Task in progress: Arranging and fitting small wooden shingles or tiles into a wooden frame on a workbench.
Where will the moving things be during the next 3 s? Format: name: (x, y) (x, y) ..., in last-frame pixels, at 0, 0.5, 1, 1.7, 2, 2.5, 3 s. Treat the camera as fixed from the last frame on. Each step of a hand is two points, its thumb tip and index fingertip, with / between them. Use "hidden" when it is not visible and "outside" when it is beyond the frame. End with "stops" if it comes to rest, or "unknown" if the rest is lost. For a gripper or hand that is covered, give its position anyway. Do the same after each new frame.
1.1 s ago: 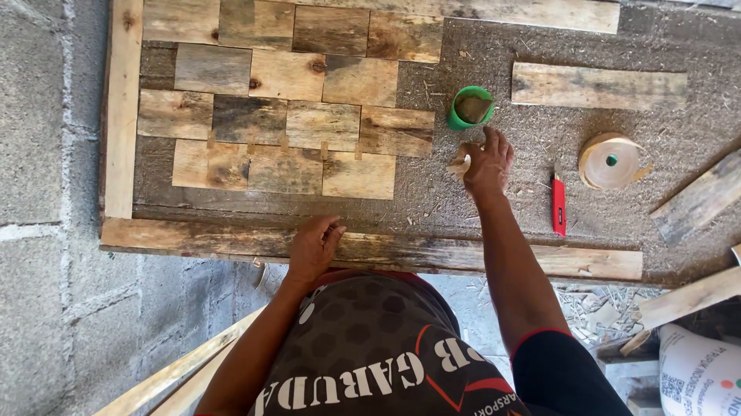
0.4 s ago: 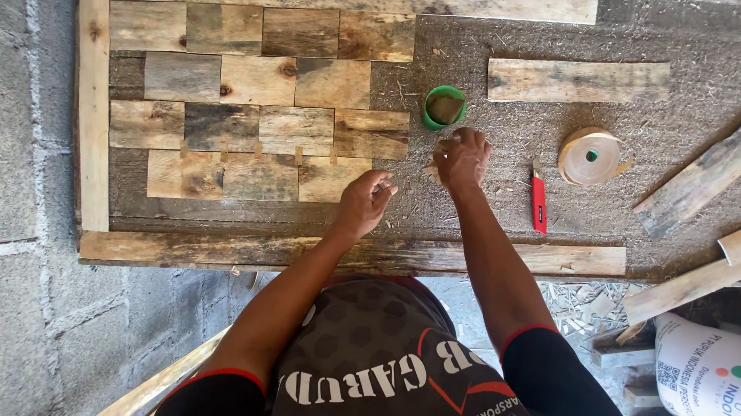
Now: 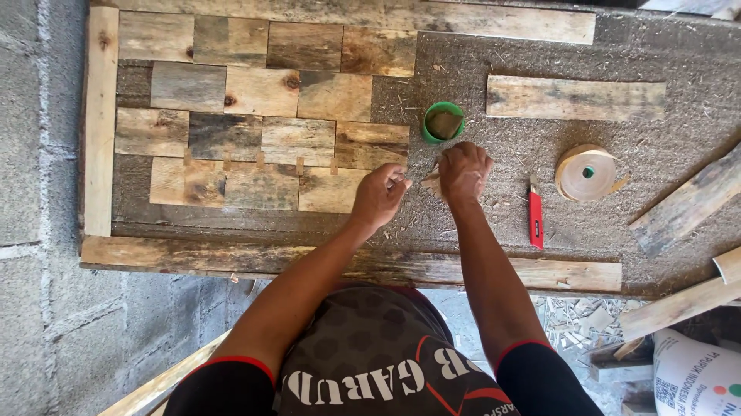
small strip of brown paper tape: hidden (442, 155) (442, 134) (439, 124) (443, 130) (443, 124) (439, 129)
left hand: (410, 181)/(405, 172) (439, 154)/(438, 150) (437, 132)/(436, 130) (442, 126)/(406, 125) (439, 125)/(402, 131) (435, 122)/(420, 113) (431, 128)/(416, 111)
right hand: (443, 157)/(445, 156) (450, 154)/(445, 150) (452, 133)/(453, 129) (452, 130)/(465, 121) (455, 132)/(467, 125) (461, 122)/(470, 112) (457, 127)/(465, 115)

